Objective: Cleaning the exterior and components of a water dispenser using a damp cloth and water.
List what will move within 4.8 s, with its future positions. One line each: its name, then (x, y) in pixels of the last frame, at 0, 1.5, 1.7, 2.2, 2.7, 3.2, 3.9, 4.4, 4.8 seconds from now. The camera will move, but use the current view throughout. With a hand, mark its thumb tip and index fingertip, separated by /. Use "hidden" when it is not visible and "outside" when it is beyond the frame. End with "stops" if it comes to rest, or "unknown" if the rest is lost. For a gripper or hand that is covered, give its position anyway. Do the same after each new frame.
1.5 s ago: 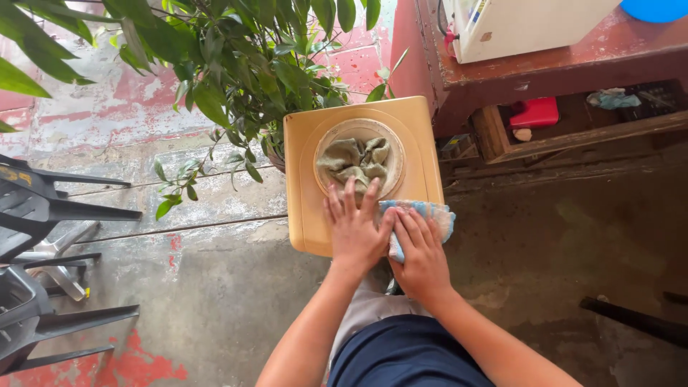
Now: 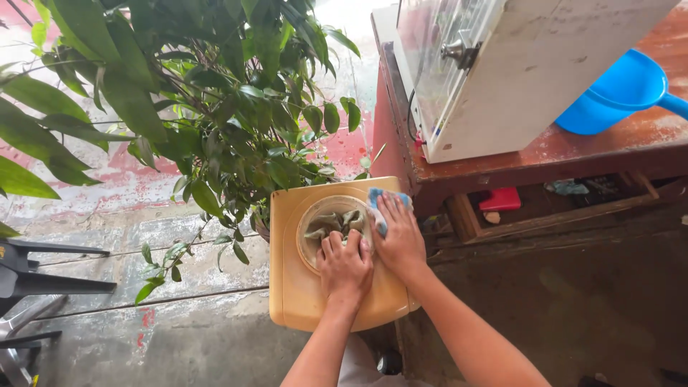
blue and white cloth: (388, 207) (409, 300) (400, 302) (293, 294) (339, 308) (282, 240) (286, 284) (386, 266) (373, 190)
left hand: (365, 241)/(358, 239) (369, 244)/(364, 246) (350, 246)/(358, 246) (255, 265)/(268, 256) (263, 266)/(265, 239) (221, 255)/(239, 234) (257, 249)/(268, 228) (320, 243)/(317, 214) (320, 234)/(314, 208)
right hand: (370, 222)/(380, 198) (399, 320)/(400, 289) (382, 317)/(385, 289) (254, 324)/(259, 287) (316, 315)/(328, 295) (251, 244)/(269, 222) (256, 305)/(261, 273) (365, 260)/(375, 249) (349, 186)/(356, 181)

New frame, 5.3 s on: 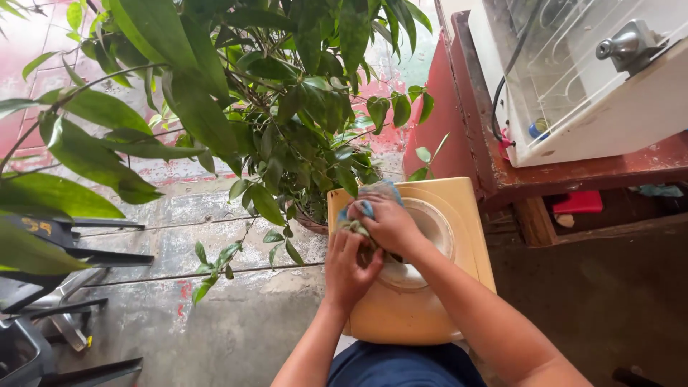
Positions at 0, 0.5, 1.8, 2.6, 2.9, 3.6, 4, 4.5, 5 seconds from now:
blue and white cloth: (372, 201) (457, 215) (424, 263) (389, 255) (438, 268) (518, 313) (586, 279) (565, 258) (483, 281)
olive green rag: (361, 236) (370, 236) (355, 237) (359, 237) (356, 242) (504, 276) (564, 236) (582, 211) (582, 211)
left hand: (380, 252)/(365, 245) (354, 248)/(348, 234) (368, 247)/(362, 233) (369, 255)/(367, 237) (367, 252)/(365, 240) (512, 287)/(504, 253) (572, 244)/(559, 211) (559, 248)/(551, 232) (458, 270)/(456, 261)
right hand: (354, 211)/(353, 212) (447, 221)/(447, 208) (423, 282)/(416, 256) (396, 263)/(390, 238) (429, 283)/(424, 262) (523, 298)/(512, 279) (592, 270)/(581, 255) (570, 249)/(552, 240) (479, 299)/(471, 269)

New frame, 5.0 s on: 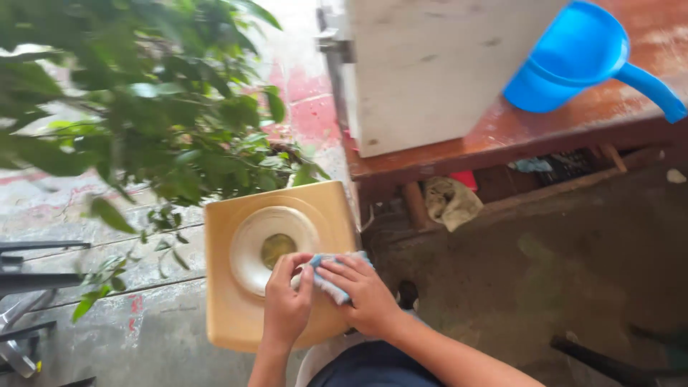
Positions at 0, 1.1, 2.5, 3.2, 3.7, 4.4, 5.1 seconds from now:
blue and white cloth: (338, 274) (235, 320) (534, 186) (575, 153) (530, 259) outside outside
blue plastic water dipper: (570, 58) (570, 58) (570, 58) (536, 67) (499, 165) (368, 307) (344, 297)
left hand: (308, 266)/(309, 257) (183, 297)/(210, 274) (533, 179)/(539, 170) (574, 115)/(577, 117) (510, 196)/(524, 210) (370, 370)/(391, 381) (342, 358)/(361, 370)
right hand: (335, 292)/(325, 263) (240, 349)/(208, 322) (565, 171)/(557, 167) (581, 107)/(572, 126) (557, 235)/(527, 230) (357, 343)/(348, 327) (327, 328)/(322, 321)

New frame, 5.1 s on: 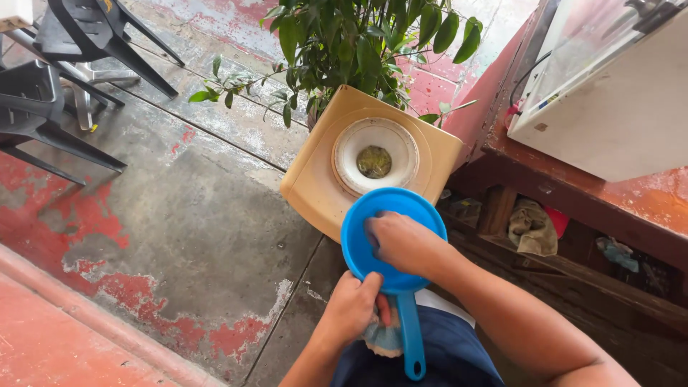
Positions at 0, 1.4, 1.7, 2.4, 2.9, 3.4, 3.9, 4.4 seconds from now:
blue and white cloth: (385, 333) outside (403, 386) (673, 344) outside outside (426, 315) (377, 248)
blue plastic water dipper: (393, 240) (397, 286) (409, 280) (608, 238) (635, 171) (664, 166) (664, 166) hidden
left hand: (379, 277)/(388, 297) (378, 330)/(382, 353) (400, 325)/(407, 349) (673, 279)/(667, 301) outside outside/(686, 240) (413, 327)/(410, 304) (324, 264)/(318, 248)
right hand: (381, 248)/(379, 240) (392, 262)/(400, 260) (419, 270)/(425, 252) outside outside outside (429, 334)/(390, 297) (374, 239)/(364, 239)

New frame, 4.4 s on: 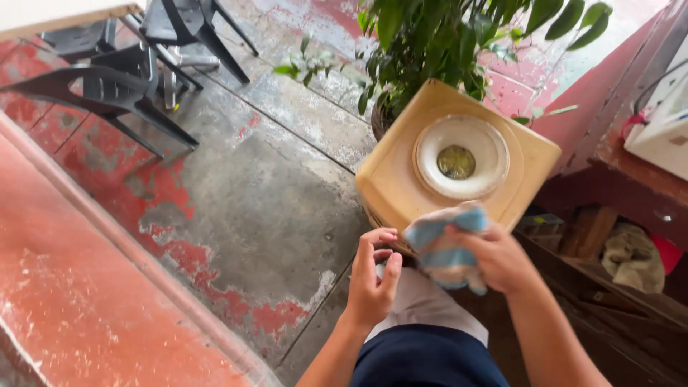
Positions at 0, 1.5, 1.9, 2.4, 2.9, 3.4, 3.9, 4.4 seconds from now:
blue and white cloth: (448, 247) (470, 166) (431, 133) (445, 103) (514, 152) (414, 116) (401, 127) (398, 193)
left hand: (396, 255)/(390, 237) (419, 150)/(427, 138) (411, 137)/(413, 111) (396, 138)/(398, 121) (384, 139)/(395, 127) (345, 132)/(361, 127) (370, 144)/(387, 139) (387, 157)/(398, 156)
right hand: (446, 238)/(434, 236) (445, 181)/(458, 165) (440, 137)/(450, 122) (441, 113)/(444, 91) (496, 153)/(516, 136) (400, 136)/(395, 105) (385, 143)/(387, 119) (391, 220)/(373, 186)

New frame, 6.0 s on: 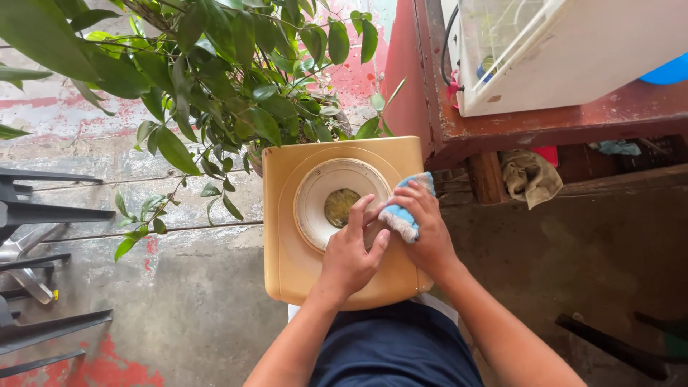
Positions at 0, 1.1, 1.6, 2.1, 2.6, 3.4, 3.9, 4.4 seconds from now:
blue and white cloth: (406, 207) (279, 172) (283, 251) (346, 281) (403, 261) (354, 151) (350, 154) (415, 254)
left hand: (385, 234)/(370, 196) (348, 274)/(357, 269) (281, 276)/(290, 271) (341, 290)/(349, 279) (375, 257)/(376, 237) (369, 231)/(363, 217) (363, 230)/(353, 228) (372, 228)/(361, 223)
right hand: (394, 224)/(391, 202) (280, 206)/(249, 179) (275, 306)/(250, 285) (352, 318)/(343, 309) (402, 283)/(390, 265) (335, 170)/(338, 146) (339, 179)/(335, 153) (410, 283)/(408, 240)

